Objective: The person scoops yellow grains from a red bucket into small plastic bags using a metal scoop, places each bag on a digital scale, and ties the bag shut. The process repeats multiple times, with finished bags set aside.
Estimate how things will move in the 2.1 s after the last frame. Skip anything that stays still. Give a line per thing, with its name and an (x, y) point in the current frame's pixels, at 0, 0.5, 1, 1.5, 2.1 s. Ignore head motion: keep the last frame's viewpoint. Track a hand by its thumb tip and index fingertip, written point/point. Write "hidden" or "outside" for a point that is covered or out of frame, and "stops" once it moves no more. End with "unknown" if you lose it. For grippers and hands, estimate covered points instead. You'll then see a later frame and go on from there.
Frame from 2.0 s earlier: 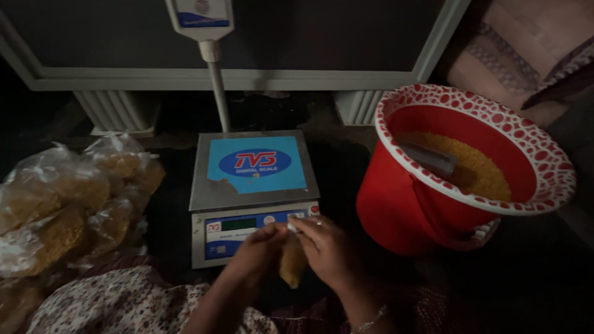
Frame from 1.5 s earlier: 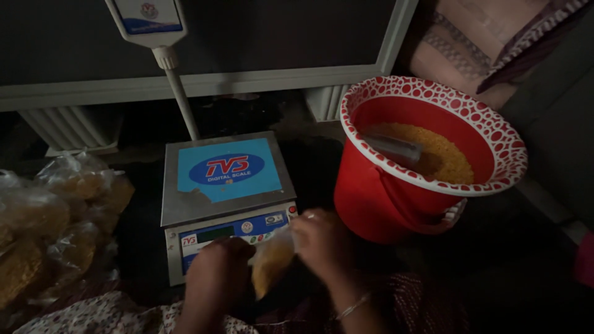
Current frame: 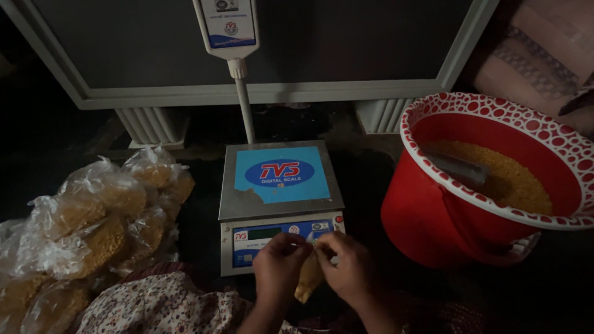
small knotted bag of yellow grains: (309, 274) (314, 277) (318, 268) (326, 262) (222, 219)
left hand: (307, 247)/(305, 243) (306, 253)/(311, 250) (312, 245)/(317, 250) (312, 254)/(310, 243) (209, 215)/(207, 220)
right hand: (316, 251)/(320, 244) (322, 249)/(321, 244) (323, 247)/(319, 237) (341, 238)/(340, 235) (340, 242)/(337, 233)

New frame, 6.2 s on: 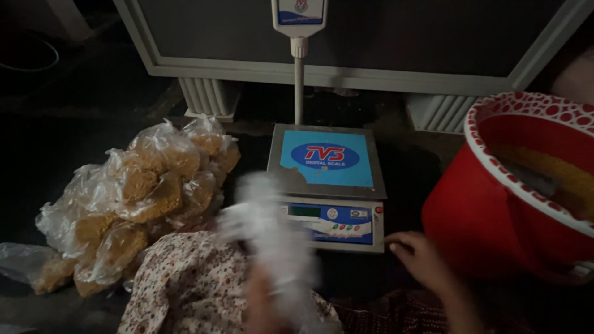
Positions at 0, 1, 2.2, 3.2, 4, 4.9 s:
bunch of empty clear plastic bags: (274, 246) (323, 267) (331, 269) (324, 269) hidden hidden
small clear plastic bag: hidden (339, 231) (371, 213) (349, 229) (359, 213) (332, 177)
left hand: outside/(318, 302) (338, 296)/(343, 270) (354, 259)/(340, 241) (328, 260)/(346, 246) (327, 224)/(345, 199) (307, 190)/(308, 169)
right hand: (390, 249)/(384, 245) (346, 251)/(342, 236) (385, 230)/(388, 222) (380, 239)/(388, 208) (494, 171)/(491, 157) (523, 182)/(506, 159)

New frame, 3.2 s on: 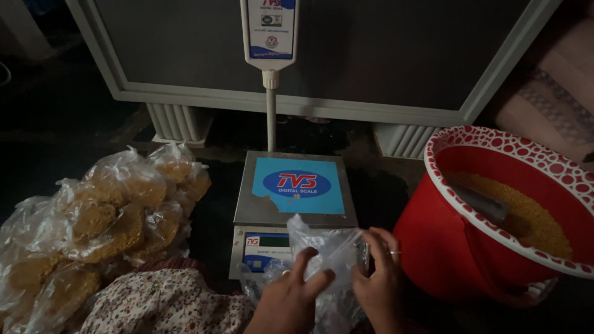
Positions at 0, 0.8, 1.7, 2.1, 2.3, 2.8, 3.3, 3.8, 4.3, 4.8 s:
small clear plastic bag: (327, 255) (336, 238) (309, 201) (303, 201) (302, 199) (301, 200) (302, 201) (301, 196) (304, 195) (304, 185)
metal scoop: (481, 203) hidden hidden hidden hidden hidden (521, 190) (498, 219) (497, 193) (501, 147)
left hand: (306, 289)/(324, 273) (304, 251)/(321, 224) (284, 215)/(285, 194) (278, 215)/(282, 195) (278, 214)/(281, 193) (281, 215)/(282, 192) (282, 216)/(284, 193) (281, 211)/(281, 185) (291, 212)/(288, 184) (299, 207)/(293, 176)
right hand: (357, 264)/(364, 233) (458, 195)/(455, 181) (483, 204)/(467, 183) (483, 204)/(485, 210) (486, 210)/(492, 220) (485, 201)/(489, 212) (508, 210)/(511, 218) (496, 218)/(488, 221) (539, 195)/(532, 196) (580, 132)/(571, 143)

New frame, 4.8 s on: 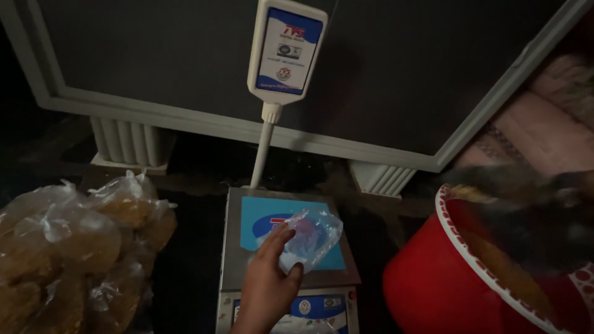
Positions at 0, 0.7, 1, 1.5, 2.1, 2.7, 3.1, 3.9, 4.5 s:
small clear plastic bag: (306, 240) (296, 242) (294, 240) (293, 241) (292, 241) (290, 242) (299, 242) (316, 246) (304, 242)
metal scoop: (492, 199) (367, 241) (366, 239) (370, 232) (373, 227) (373, 233) (397, 237) (453, 260) (503, 280)
left hand: (302, 269)/(292, 228) (309, 272)/(300, 227) (311, 271)/(301, 227) (311, 267)/(299, 223) (309, 266)/(299, 220) (311, 266)/(299, 220) (311, 268)/(299, 223) (287, 273)/(314, 252) (270, 237)/(274, 230)
right hand: (559, 191)/(549, 200) (364, 211)/(370, 224) (358, 209)/(367, 220) (364, 202)/(375, 214) (361, 199)/(373, 205) (367, 204)/(375, 214) (446, 207)/(438, 223) (492, 255)/(491, 239) (352, 225)/(356, 231)

